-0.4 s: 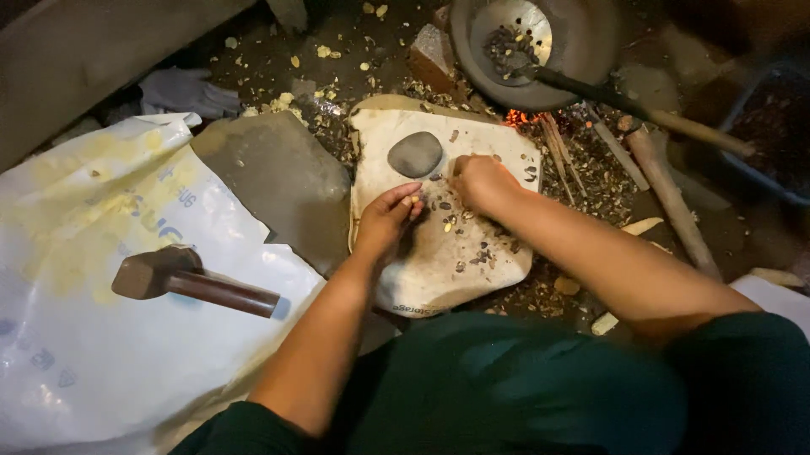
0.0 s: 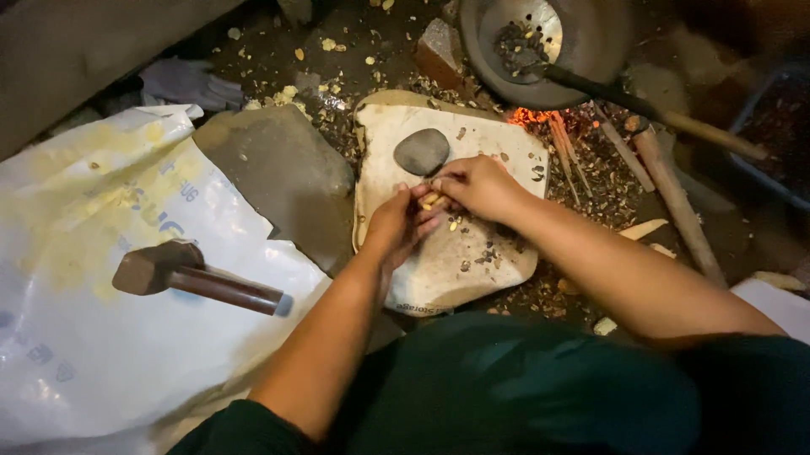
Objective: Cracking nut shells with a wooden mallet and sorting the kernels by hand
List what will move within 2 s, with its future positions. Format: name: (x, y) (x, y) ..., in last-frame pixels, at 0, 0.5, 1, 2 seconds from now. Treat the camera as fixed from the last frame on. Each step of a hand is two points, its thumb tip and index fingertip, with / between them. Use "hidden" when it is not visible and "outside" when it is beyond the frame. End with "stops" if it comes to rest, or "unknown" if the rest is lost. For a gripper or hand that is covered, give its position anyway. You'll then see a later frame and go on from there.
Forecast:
handful of yellow nut kernels: (429, 200) (416, 209) (415, 207) outside
left hand: (401, 186)/(428, 186) (406, 185)/(423, 192) (404, 184)/(423, 185) outside
right hand: (442, 185)/(439, 183) (460, 187)/(463, 182) (455, 222)/(455, 211) (252, 290)/(259, 258)

